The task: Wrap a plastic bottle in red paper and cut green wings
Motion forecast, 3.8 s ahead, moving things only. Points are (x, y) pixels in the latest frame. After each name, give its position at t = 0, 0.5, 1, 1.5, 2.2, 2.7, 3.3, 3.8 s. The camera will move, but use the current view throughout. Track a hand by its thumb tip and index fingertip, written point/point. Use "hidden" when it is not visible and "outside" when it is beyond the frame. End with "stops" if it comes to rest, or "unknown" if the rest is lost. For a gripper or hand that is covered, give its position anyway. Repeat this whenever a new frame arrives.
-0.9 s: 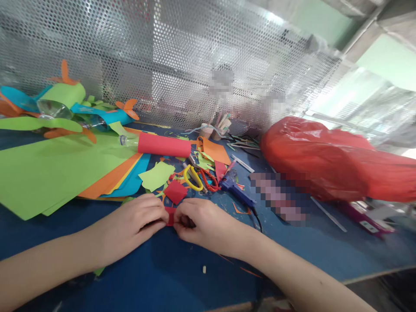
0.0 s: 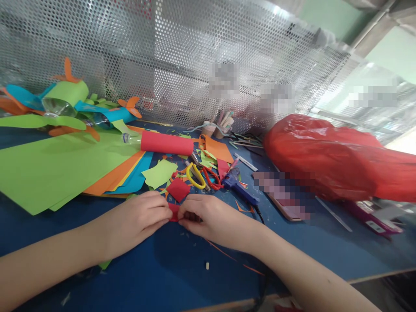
left hand: (169, 216)/(172, 222) (168, 217)/(173, 223) (167, 212)/(174, 217) (163, 214)/(170, 221) (165, 213)/(175, 218) (168, 205)/(171, 203) (166, 199)/(170, 188) (166, 197)/(169, 198)
right hand: (183, 222)/(179, 224) (183, 221)/(179, 222) (182, 219)/(180, 222) (181, 219)/(179, 222) (181, 216)/(179, 220) (180, 207)/(181, 213) (173, 211)/(180, 210) (169, 217)/(178, 212)

